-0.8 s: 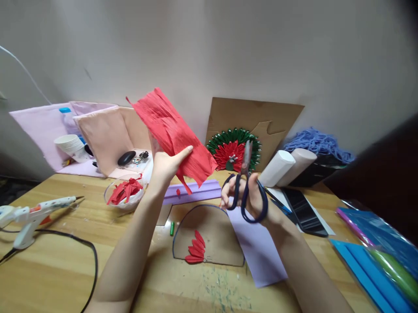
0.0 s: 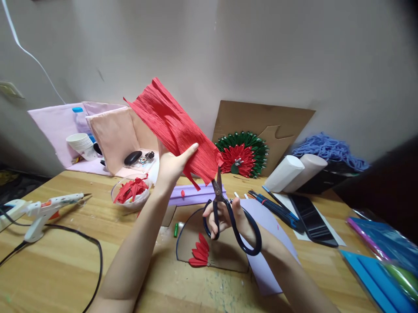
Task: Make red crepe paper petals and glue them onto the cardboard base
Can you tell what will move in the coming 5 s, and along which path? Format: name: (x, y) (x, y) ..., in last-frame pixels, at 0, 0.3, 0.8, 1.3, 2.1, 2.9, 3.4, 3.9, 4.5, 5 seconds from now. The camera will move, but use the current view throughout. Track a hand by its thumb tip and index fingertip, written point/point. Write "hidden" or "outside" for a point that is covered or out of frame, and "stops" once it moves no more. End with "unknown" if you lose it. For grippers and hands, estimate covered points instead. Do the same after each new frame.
red crepe paper sheet: (182, 135) (182, 134) (180, 135) (179, 134) (189, 143) (197, 151) (200, 157) (239, 150) (236, 158) (219, 176)
black-handled scissors: (223, 206) (225, 204) (225, 205) (221, 208) (220, 212) (217, 217) (222, 215) (246, 194) (241, 203) (249, 209)
right hand: (239, 197)/(205, 218) (245, 196)/(209, 218) (243, 200)/(216, 217) (224, 207)/(215, 219) (222, 214)/(216, 225) (222, 217)/(213, 232) (226, 215)/(220, 229) (247, 187)/(234, 203) (263, 196)/(229, 219) (270, 185)/(238, 230)

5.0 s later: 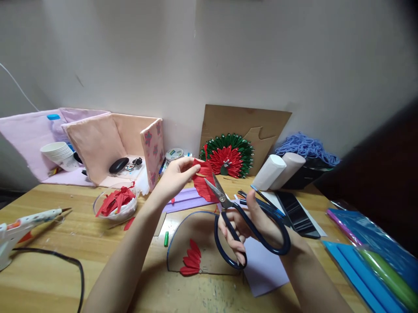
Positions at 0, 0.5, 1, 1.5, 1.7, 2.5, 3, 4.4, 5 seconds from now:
red crepe paper sheet: (205, 181) (219, 171) (221, 164) (231, 164) (232, 163) (243, 163) (238, 181) (200, 190) (201, 198)
black-handled scissors: (234, 212) (230, 209) (227, 205) (228, 205) (228, 206) (230, 207) (224, 210) (213, 221) (232, 225)
left hand: (204, 166)/(206, 165) (204, 162)/(207, 159) (210, 166)/(207, 162) (214, 173)/(212, 170) (217, 174)/(213, 170) (214, 174)/(211, 171) (205, 162)/(199, 173) (198, 155)/(195, 163) (200, 161)/(199, 168)

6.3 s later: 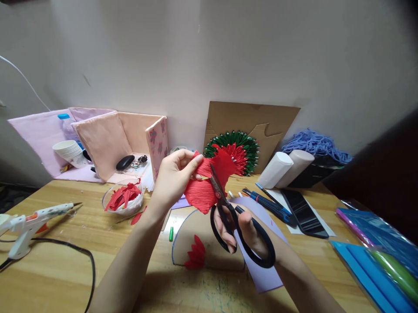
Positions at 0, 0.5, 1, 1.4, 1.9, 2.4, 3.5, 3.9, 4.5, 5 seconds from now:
red crepe paper sheet: (207, 185) (204, 185) (201, 190) (201, 191) (204, 190) (205, 191) (208, 194) (211, 193) (237, 187) (252, 189)
black-handled scissors: (227, 210) (228, 211) (226, 212) (227, 211) (228, 210) (227, 209) (226, 205) (226, 202) (273, 179) (244, 200)
small red crepe paper petal: hidden hidden hidden hidden hidden hidden hidden hidden (205, 158) (223, 163)
left hand: (209, 156)/(202, 162) (207, 156)/(200, 161) (210, 161)/(202, 168) (208, 158)/(201, 162) (214, 166)/(207, 174) (215, 170)/(209, 175) (216, 173)/(212, 178) (214, 171)/(210, 178) (208, 160)/(205, 166) (226, 166)/(220, 168)
right hand: (244, 213)/(219, 230) (238, 217)/(225, 229) (247, 218)/(222, 232) (239, 220)/(223, 231) (237, 215)/(222, 228) (236, 213)/(222, 225) (231, 204)/(218, 221) (221, 200)/(221, 217) (258, 172)/(264, 189) (265, 190)/(233, 207)

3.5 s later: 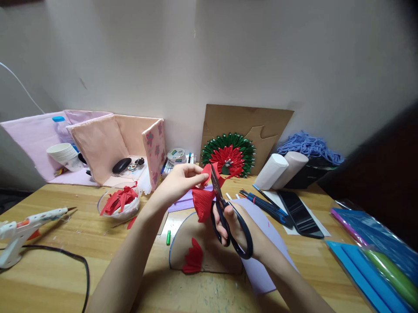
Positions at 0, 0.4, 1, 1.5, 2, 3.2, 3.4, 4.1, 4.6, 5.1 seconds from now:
red crepe paper sheet: (205, 197) (208, 196) (234, 189) (242, 200) stops
black-handled scissors: (223, 208) (223, 205) (269, 181) (241, 203) (227, 205) (227, 203) (233, 198) (246, 212) stops
small red crepe paper petal: hidden hidden (201, 161) (219, 166) (218, 170) (218, 170) (220, 169) (221, 187) (230, 188) (233, 186)
left hand: (212, 175)/(208, 181) (210, 174)/(206, 181) (205, 162)/(202, 169) (221, 168)/(217, 171) (222, 171)/(216, 175) (221, 169)/(216, 175) (223, 171)/(218, 172) (225, 187)/(225, 186) (233, 192)/(231, 184) (234, 188)/(235, 187)
right hand: (227, 207)/(215, 224) (217, 203)/(218, 219) (254, 174)/(260, 191) (260, 192)/(229, 210) (239, 199)/(205, 211) (223, 200)/(218, 215) (243, 189)/(221, 206) (242, 195)/(242, 197) (235, 190)/(231, 185) (235, 190)/(235, 186)

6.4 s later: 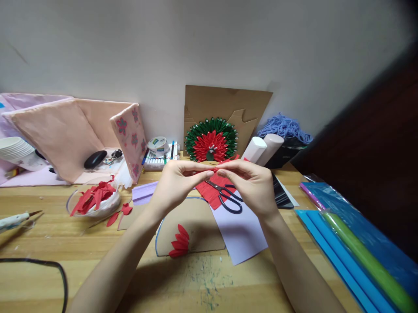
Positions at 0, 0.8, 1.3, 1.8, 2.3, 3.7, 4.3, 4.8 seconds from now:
small red crepe paper petal: (215, 170) (215, 169) (213, 174) (214, 177) (215, 180) (212, 177) (209, 172) (211, 171)
left hand: (214, 174)/(216, 169) (216, 173)/(217, 171) (214, 177)/(213, 179) (215, 178)/(213, 183) (216, 182)/(215, 185) (224, 190)/(222, 194) (223, 182)/(223, 178) (223, 179)/(224, 171)
right hand: (220, 171)/(217, 168) (219, 173)/(218, 169) (217, 177)/(217, 173) (219, 181)/(216, 175) (223, 182)/(217, 180) (230, 198)/(217, 202) (228, 188)/(222, 187) (229, 179)/(227, 176)

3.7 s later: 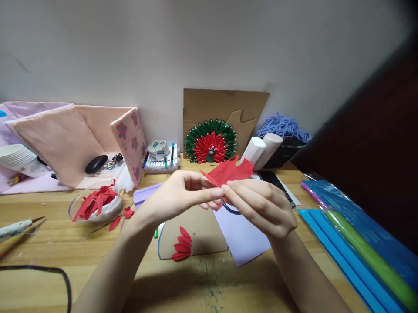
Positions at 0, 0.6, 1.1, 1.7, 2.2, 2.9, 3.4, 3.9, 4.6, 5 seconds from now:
small red crepe paper petal: (212, 179) (209, 174) (210, 174) (210, 170) (211, 170) (214, 176) (210, 176) (211, 176) (222, 181) (227, 185)
left hand: (224, 192)/(222, 195) (223, 185)/(222, 180) (223, 182)/(223, 173) (224, 182)/(226, 175) (220, 177)/(226, 177) (218, 180)/(222, 174) (216, 180)/(225, 178) (218, 181)/(227, 182) (221, 188)/(234, 194) (225, 189)/(227, 195)
right hand: (231, 200)/(218, 204) (228, 190)/(222, 189) (229, 180)/(226, 178) (226, 180)/(227, 174) (228, 179)/(224, 176) (229, 179)/(223, 179) (227, 179)/(224, 179) (228, 181)/(225, 178) (230, 180)/(232, 175) (229, 183)/(232, 174)

